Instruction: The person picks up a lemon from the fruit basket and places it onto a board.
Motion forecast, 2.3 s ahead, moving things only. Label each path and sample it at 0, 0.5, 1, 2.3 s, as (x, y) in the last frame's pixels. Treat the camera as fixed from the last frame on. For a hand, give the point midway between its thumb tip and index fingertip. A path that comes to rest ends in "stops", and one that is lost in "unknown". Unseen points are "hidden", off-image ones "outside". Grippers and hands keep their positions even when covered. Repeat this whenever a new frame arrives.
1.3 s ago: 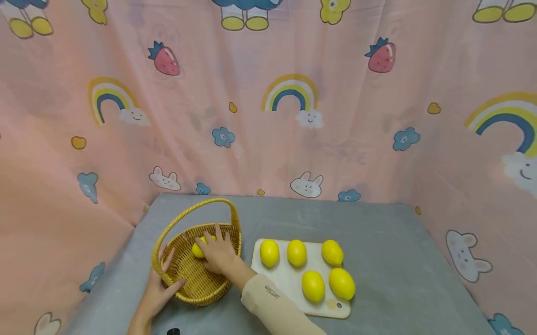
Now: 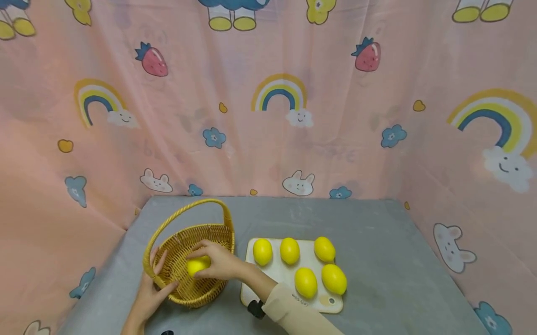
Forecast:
yellow lemon: (198, 267) (237, 257) (266, 286) (271, 290)
right hand: (199, 266) (237, 259) (268, 287) (290, 262)

